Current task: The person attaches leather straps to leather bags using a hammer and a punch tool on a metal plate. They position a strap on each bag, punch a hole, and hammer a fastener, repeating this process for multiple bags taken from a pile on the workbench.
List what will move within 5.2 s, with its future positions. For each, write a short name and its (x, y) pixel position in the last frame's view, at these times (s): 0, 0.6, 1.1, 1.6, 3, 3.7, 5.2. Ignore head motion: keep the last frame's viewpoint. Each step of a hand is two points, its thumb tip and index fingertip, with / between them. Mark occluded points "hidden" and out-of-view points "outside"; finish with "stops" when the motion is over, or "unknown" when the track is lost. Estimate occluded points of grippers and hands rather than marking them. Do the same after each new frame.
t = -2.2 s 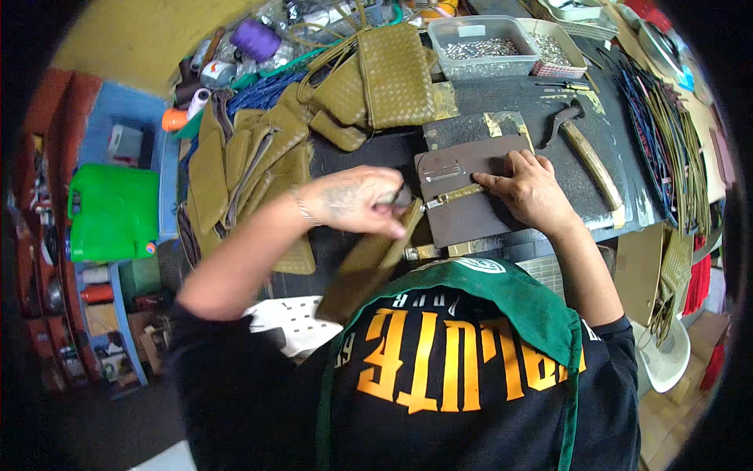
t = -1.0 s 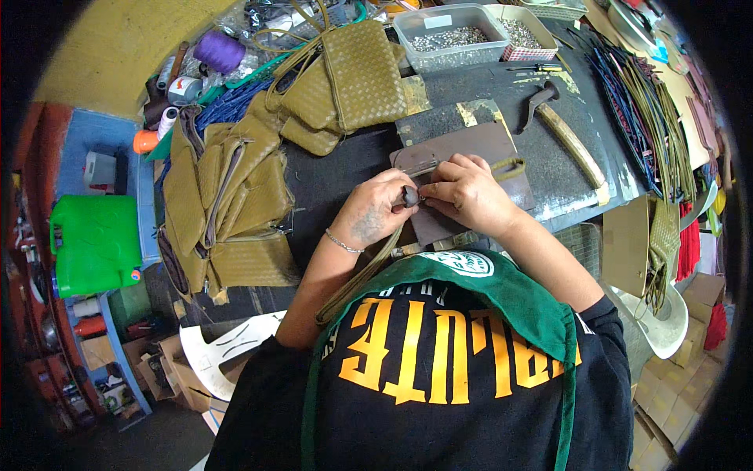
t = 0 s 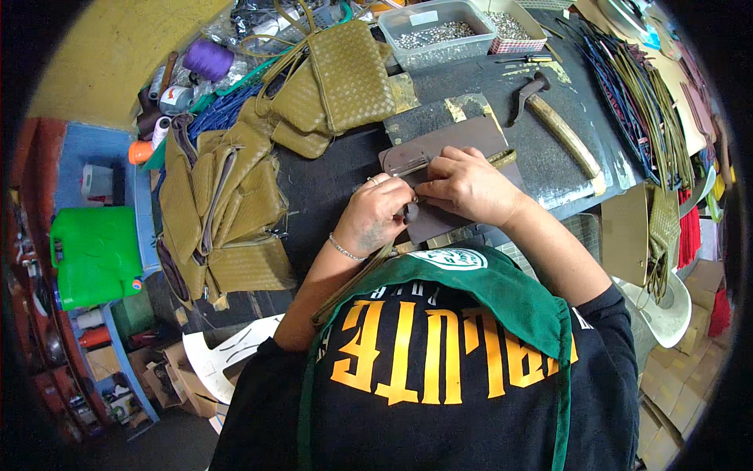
hammer with wooden handle: (557, 126) (557, 126) (557, 126) (557, 126) (467, 191) (576, 145) (554, 118)
metal punch tool: (409, 211) (375, 163) (402, 181) (415, 191) (414, 200) (420, 191) (364, 209)
olive leather bag with strap: (356, 279) (361, 267) (355, 277) (358, 280) (366, 287) (373, 282) (365, 306)
left hand: (408, 210)/(408, 200) (374, 168)/(386, 165) (417, 197)/(415, 187) (420, 203)/(417, 192) (429, 205)/(422, 189) (426, 207)/(418, 194) (392, 209)/(378, 220)
right hand: (439, 205)/(426, 190) (437, 205)/(427, 196) (437, 203)/(429, 195) (444, 201)/(436, 186) (513, 216)/(505, 164) (563, 210)/(566, 135) (429, 186)/(414, 186)

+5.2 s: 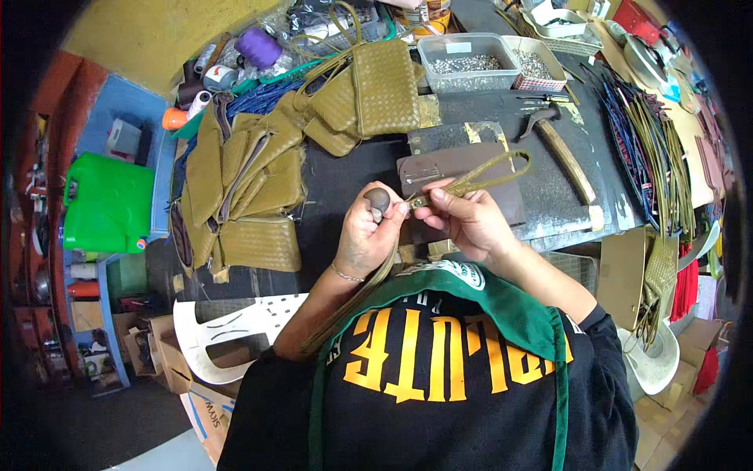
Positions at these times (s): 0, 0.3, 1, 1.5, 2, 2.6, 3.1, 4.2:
metal punch tool: (378, 203) (375, 206) (421, 191) (490, 207) (504, 219) (317, 125) (349, 108) (334, 218)
olive leather bag with strap: (362, 290) (368, 288) (404, 292) (460, 307) (492, 301) (647, 229) (657, 294) hidden
olive leather bag with strap: (386, 87) (386, 87) (386, 87) (386, 87) (386, 87) (386, 87) (386, 87) (363, 175)
left hand: (403, 207)/(388, 214) (405, 200)/(391, 217) (455, 199)/(438, 208) (517, 218)/(504, 224) (525, 223)/(522, 226) (335, 114)/(330, 117) (368, 113)/(345, 114) (320, 213)/(324, 209)
right hand: (437, 191)/(425, 189) (444, 188)/(432, 182) (478, 223)/(462, 203) (533, 221)/(514, 206) (543, 251)/(534, 229) (662, 274)/(664, 269) (635, 303)/(631, 300) (432, 171)/(424, 147)

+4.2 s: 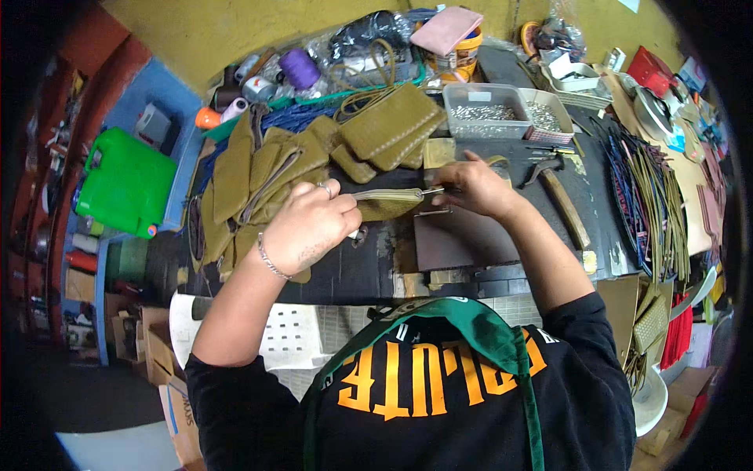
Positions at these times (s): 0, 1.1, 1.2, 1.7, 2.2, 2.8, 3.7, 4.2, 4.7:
metal punch tool: (353, 233) (425, 225) (407, 232) (391, 231) (419, 230) (425, 231) (415, 210) (428, 213) (432, 222)
olive leather bag with strap: (379, 204) (369, 290) (366, 286) (369, 283) (377, 291) (382, 291) (388, 286) stops
left hand: (341, 227)/(345, 224) (424, 250)/(419, 231) (404, 256)/(401, 238) (401, 257)/(386, 247) (422, 238)/(423, 227) (422, 235)/(423, 227) (424, 225)/(426, 215) (439, 224)/(437, 220) (440, 233)/(436, 225)
right hand: (442, 206)/(437, 184) (486, 223)/(465, 206) (476, 231)/(454, 214) (456, 243)/(447, 224) (456, 241)/(449, 224) (450, 235)/(443, 223) (453, 238)/(448, 232) (452, 238)/(447, 231) (472, 225)/(467, 204)

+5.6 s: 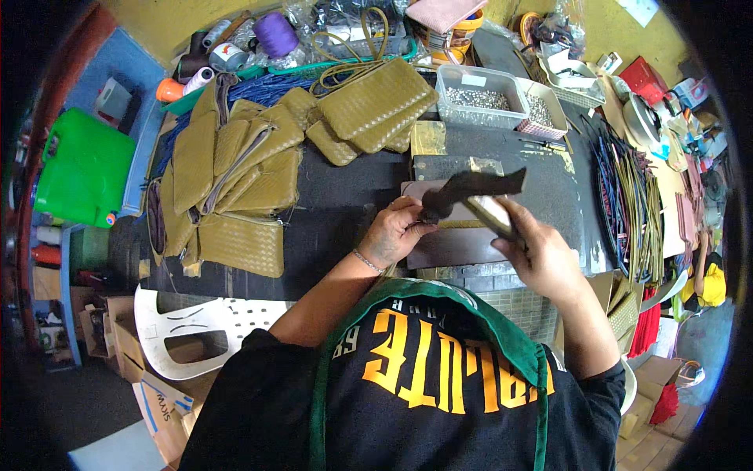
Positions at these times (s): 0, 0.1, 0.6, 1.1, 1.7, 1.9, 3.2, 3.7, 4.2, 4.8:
hammer with wooden handle: (488, 210) (548, 169) (507, 194) (476, 217) (543, 177) (545, 187) (550, 197) stops
metal punch tool: (426, 217) (427, 216) (424, 216) (420, 225) (389, 216) (376, 219) (411, 213) (473, 251) (524, 239) (560, 173)
olive leather bag with strap: hidden hidden hidden hidden (373, 281) (364, 283) (424, 285) (467, 307) (519, 297) (601, 311)
left hand: (436, 229)/(431, 218) (434, 229)/(429, 219) (430, 229)/(430, 219) (429, 230)/(427, 223) (403, 231)/(392, 223) (390, 230)/(380, 228) (439, 230)/(425, 224) (489, 257)/(482, 255) (536, 262)/(533, 257) (566, 196)/(564, 192)
right hand: (505, 243)/(511, 195) (538, 215)/(549, 168) (504, 229)/(510, 186) (500, 241)/(504, 203) (547, 199)/(547, 173) (528, 203)/(538, 185) (471, 239)/(458, 226) (505, 248)/(496, 251) (540, 283)/(537, 255) (618, 357)/(626, 344)

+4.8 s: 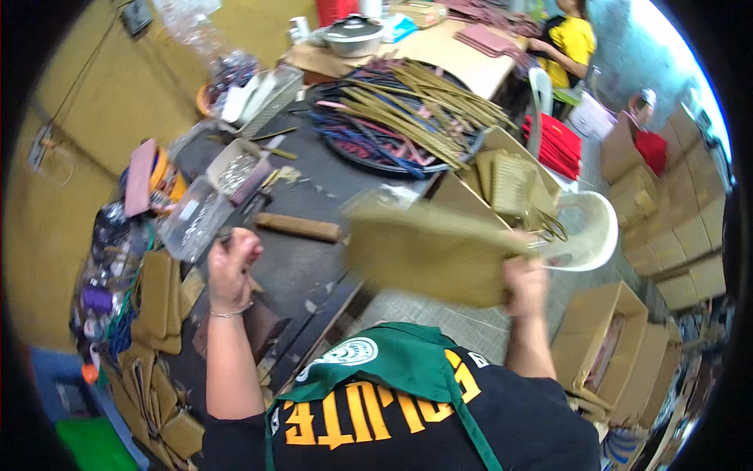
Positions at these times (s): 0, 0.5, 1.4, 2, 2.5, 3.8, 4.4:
metal punch tool: (226, 239) (147, 327) (78, 379) (138, 433) (199, 440) (217, 353) (222, 353)
olive leather bag with strap: (429, 253) (530, 184) hidden hidden hidden hidden hidden
olive leather bag with strap: (155, 292) (155, 292) (138, 313) (189, 376) (241, 385) (252, 415) (262, 425)
left hand: (252, 242)/(250, 239) (156, 312)/(156, 320) (90, 367)/(78, 379) (148, 415)/(145, 433) (216, 441)/(205, 442) (225, 368)/(217, 364) (228, 362)/(221, 359)
right hand: (506, 264)/(506, 239) (527, 200)/(531, 209) (173, 340)/(134, 311) (211, 341)/(215, 334) (235, 335)/(240, 325) (242, 344)/(251, 330) (239, 336)/(243, 322)

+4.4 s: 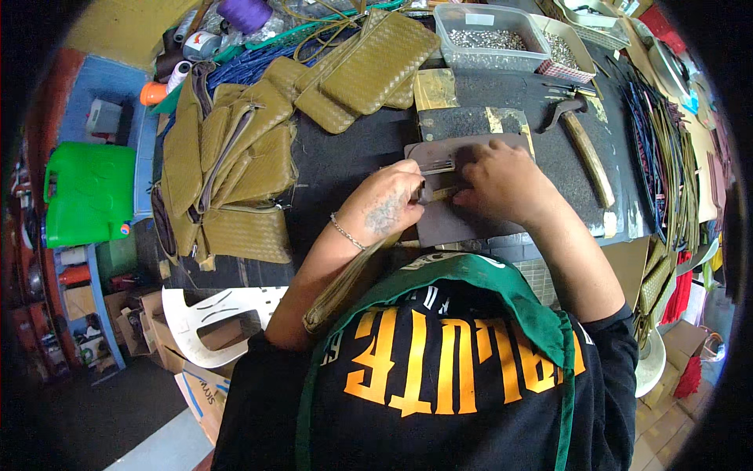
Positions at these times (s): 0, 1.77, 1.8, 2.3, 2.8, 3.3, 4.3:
metal punch tool: (419, 192) (399, 176) (401, 175) (431, 199) (399, 155) (427, 175) (427, 184)
olive leather bag with strap: (348, 280) (368, 253) (369, 251) (364, 273) (364, 257) (354, 268) (355, 279)
left hand: (417, 208)/(411, 197) (408, 213)/(394, 200) (406, 212)/(392, 196) (424, 208)/(423, 195) (416, 170)/(421, 164) (439, 192)/(438, 184) (434, 201)/(433, 192)
right hand: (464, 195)/(472, 181) (470, 207)/(450, 191) (470, 207)/(449, 192) (460, 212)/(448, 196) (455, 206)/(448, 196) (457, 206)/(450, 197) (539, 140)/(551, 112)

